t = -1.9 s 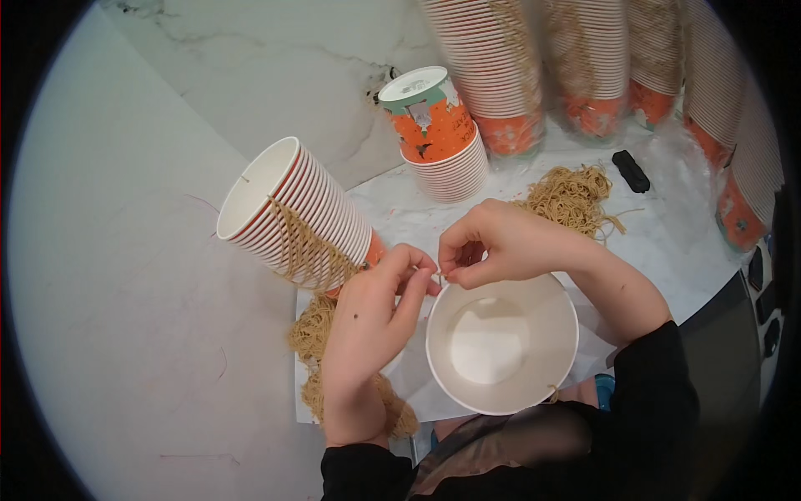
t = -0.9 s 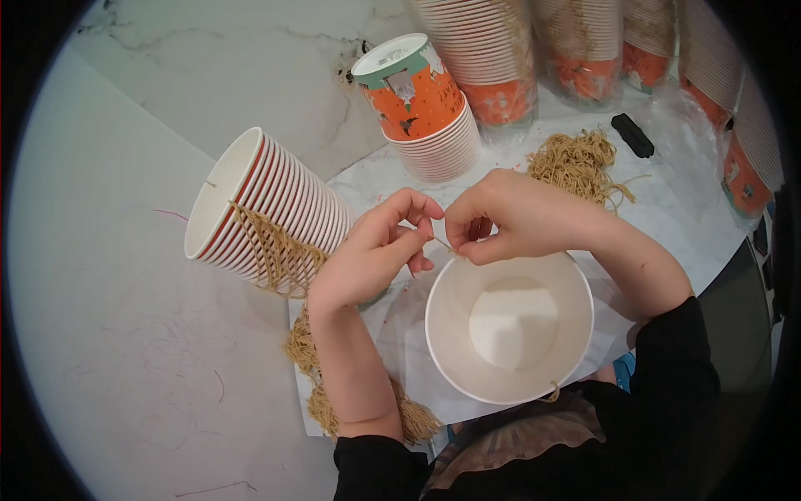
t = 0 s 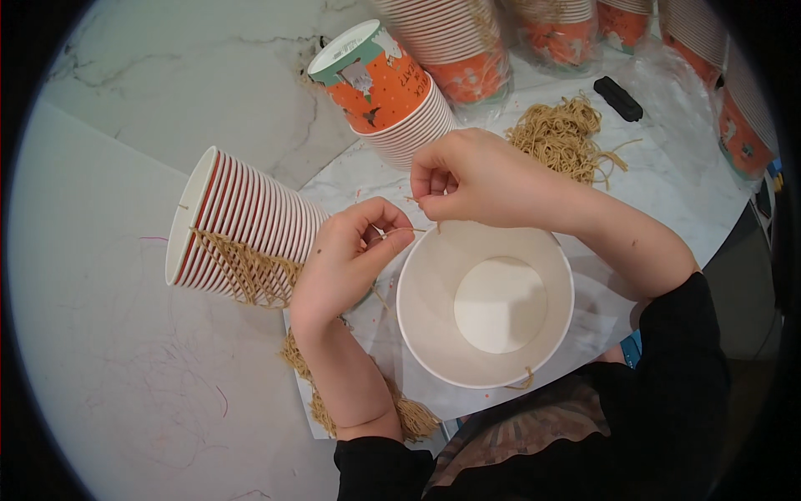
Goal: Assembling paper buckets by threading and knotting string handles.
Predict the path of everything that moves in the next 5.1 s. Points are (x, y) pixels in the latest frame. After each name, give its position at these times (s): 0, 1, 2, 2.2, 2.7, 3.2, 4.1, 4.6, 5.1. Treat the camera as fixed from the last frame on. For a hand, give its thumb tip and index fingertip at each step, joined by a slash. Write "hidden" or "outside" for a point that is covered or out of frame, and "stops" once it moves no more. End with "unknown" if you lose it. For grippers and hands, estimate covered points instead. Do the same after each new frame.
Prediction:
tan string handle: (416, 229) (413, 216) (419, 219) (422, 219) (423, 224) (419, 224) (425, 214) stops
left hand: (410, 237)/(402, 233) (413, 218)/(408, 211) (415, 224)/(421, 212) (418, 231)/(423, 212) (416, 217)/(419, 209) (412, 217)/(413, 215) (415, 214)/(417, 200) (420, 221)/(427, 203) (420, 208)/(423, 199)
right hand: (433, 203)/(436, 197) (433, 213)/(433, 207) (432, 210)/(433, 196) (433, 212)/(434, 196) (437, 229)/(443, 210) (428, 228)/(448, 215) (434, 212)/(440, 199) (439, 224)/(442, 211) (440, 214)/(442, 203)

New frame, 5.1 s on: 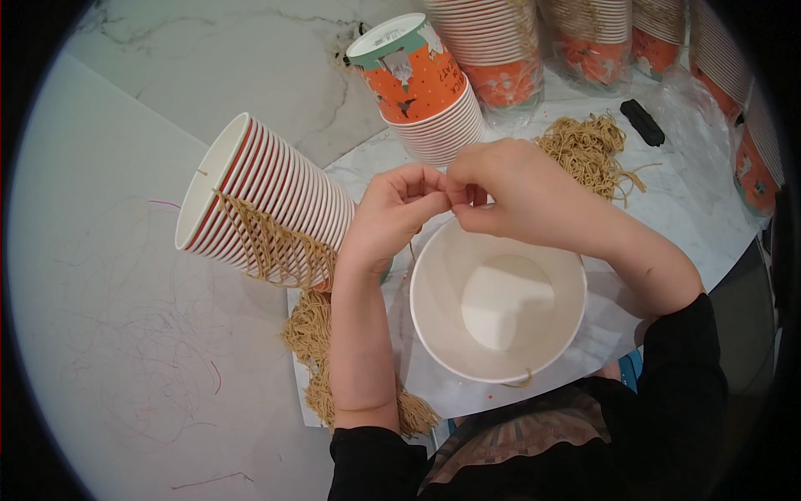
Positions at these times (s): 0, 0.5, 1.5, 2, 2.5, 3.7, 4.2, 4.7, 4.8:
orange paper bucket: (498, 298) (490, 263) (479, 267) (480, 271) (481, 272) (484, 266) (480, 267) (480, 275) (480, 278)
tan string handle: (452, 205) (453, 165) (446, 174) (449, 171) (450, 170) (450, 171) (446, 173) (441, 181) (441, 184)
left hand: (448, 202)/(451, 193) (443, 164)/(440, 153) (437, 168)/(434, 158) (442, 166)/(438, 156) (443, 167)/(438, 156) (431, 176)/(440, 172) (423, 167)/(430, 180) (431, 172)/(434, 178) (431, 172)/(434, 179)
right hand: (468, 210)/(471, 199) (459, 160)/(467, 155) (456, 164)/(463, 157) (457, 167)/(472, 163) (457, 170)/(468, 168) (456, 167)/(461, 174) (453, 169)/(461, 171) (452, 188)/(462, 181) (452, 192)/(462, 182)

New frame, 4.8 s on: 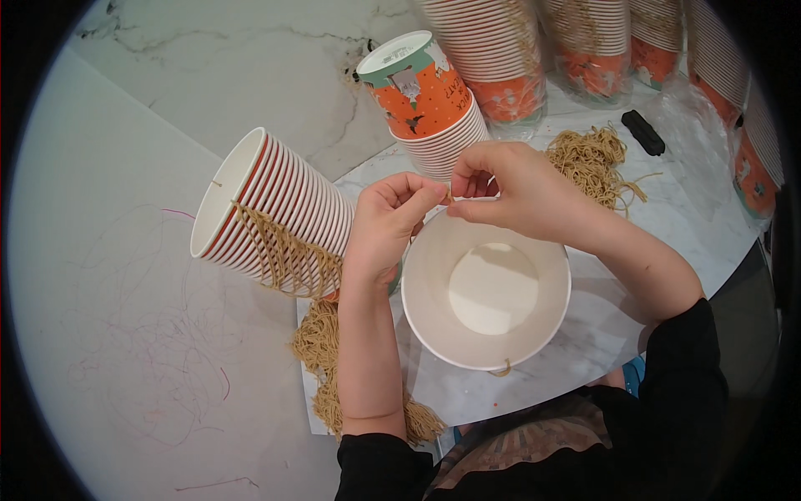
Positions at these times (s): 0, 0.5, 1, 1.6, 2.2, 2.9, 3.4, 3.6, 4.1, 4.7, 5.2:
tan string handle: (448, 198) (445, 203) (444, 207) (450, 213) (454, 213) (452, 198) (446, 199) (437, 201) (428, 218) (438, 198) (437, 203)
left hand: (439, 187)/(441, 193) (432, 191)/(430, 201) (436, 197)/(432, 202) (435, 208)/(435, 209) (438, 205)/(439, 208) (443, 196)/(441, 189) (435, 194)/(420, 180) (413, 196)/(399, 187) (407, 196)/(395, 193) (419, 183)/(408, 181) (406, 192)/(397, 183)
right hand: (459, 206)/(468, 196) (471, 203)/(477, 194) (459, 210)/(465, 205) (473, 217)/(476, 209) (473, 217)/(477, 210) (460, 194)/(465, 195) (455, 202)/(458, 206) (457, 198)/(457, 204) (459, 206)/(457, 216) (449, 206)/(455, 220) (458, 199)/(459, 210)

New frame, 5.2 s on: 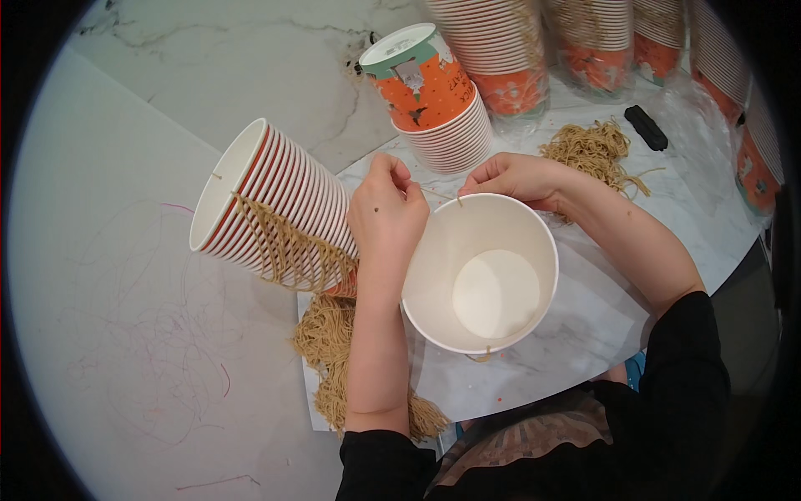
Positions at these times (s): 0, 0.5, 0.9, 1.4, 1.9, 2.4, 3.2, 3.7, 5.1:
orange paper bucket: (481, 276) (489, 275) (472, 244) (412, 192) (202, 91) (121, 169) (188, 147) (190, 161) (193, 202)
tan string handle: (439, 195) (483, 353) (483, 353) (389, 131) (266, 159) (133, 217) (230, 177) (223, 204) (191, 248)
left hand: (408, 185)/(399, 176) (482, 239)/(457, 223) (507, 329)/(502, 307) (505, 267)/(491, 238) (310, 237)/(88, 314) (182, 221)/(134, 225) (204, 211)/(184, 200) (192, 219)/(192, 215) (197, 224)/(206, 243)
right hand: (460, 192)/(461, 203) (464, 140)/(463, 160) (479, 105)/(477, 125) (520, 250)/(486, 208) (451, 121)/(364, 99) (150, 68)/(139, 70) (231, 50)/(225, 48) (215, 85)/(219, 75) (236, 173)/(228, 165)

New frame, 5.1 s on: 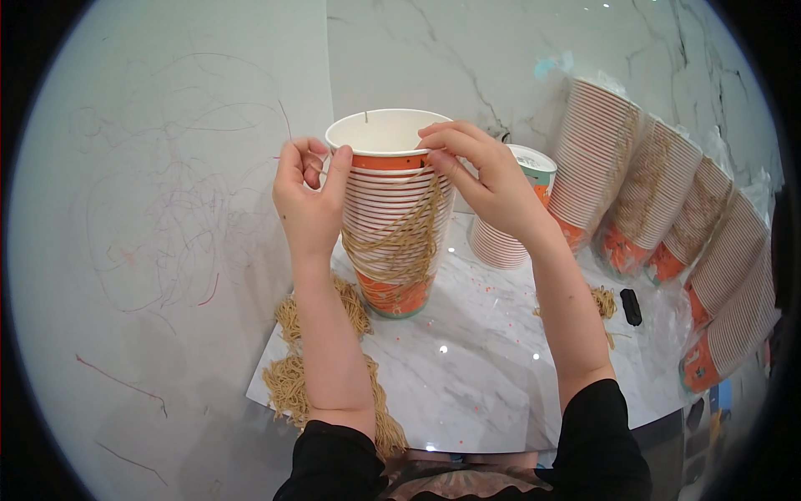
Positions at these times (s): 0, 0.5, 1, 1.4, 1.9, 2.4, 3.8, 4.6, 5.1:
tan string handle: (328, 163) (325, 164) (409, 216) (407, 212) hidden hidden hidden hidden hidden
orange paper bucket: (533, 175) (533, 175) (533, 175) (533, 175) (533, 175) (533, 175) (516, 177) (577, 225) (537, 281)
left hand: (345, 151)/(331, 171) (340, 142)/(330, 142) (340, 138)/(337, 150) (340, 145)/(308, 132) (322, 180)/(316, 179) (313, 185)/(320, 166) (338, 195)/(339, 191) (515, 284)/(509, 256) (529, 291)/(527, 269)
right hand: (436, 157)/(421, 144) (452, 144)/(438, 144) (449, 150)/(444, 150) (446, 158)/(439, 159) (472, 178)/(463, 152) (564, 197)/(564, 180) (521, 151)/(527, 145) (613, 269)/(616, 263) (604, 297)/(602, 296)

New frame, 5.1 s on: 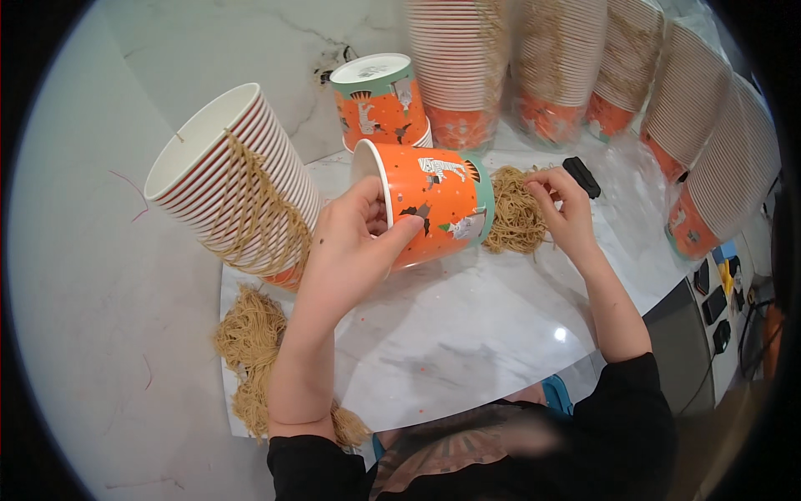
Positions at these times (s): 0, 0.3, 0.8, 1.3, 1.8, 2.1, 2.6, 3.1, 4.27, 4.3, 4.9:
loose pile of tan strings: (516, 210) (516, 210) (505, 213) (503, 211) (500, 214) (488, 256) (483, 274) (486, 276) (482, 280) (482, 280) (489, 276)
single tan string: hidden hidden hidden hidden hidden hidden hidden hidden (476, 277) (475, 276) (542, 223)
left hand: (417, 222)/(408, 194) (418, 222)/(408, 204) (392, 230)/(358, 223) (488, 271)/(469, 257) (468, 278)/(470, 244) (476, 287)/(469, 256) (473, 285)/(471, 273) (455, 284)/(455, 278) (475, 284)/(470, 271) (474, 285)/(470, 275) (464, 279)/(464, 266)
right hand: (537, 182)/(535, 182) (520, 206)/(511, 192) (510, 207)/(505, 193) (510, 203)/(507, 192) (505, 212)/(509, 203) (481, 262)/(482, 254) (499, 237)/(499, 234) (500, 238)/(502, 233) (484, 277)/(484, 271) (484, 280)/(484, 273) (569, 178)/(559, 184)

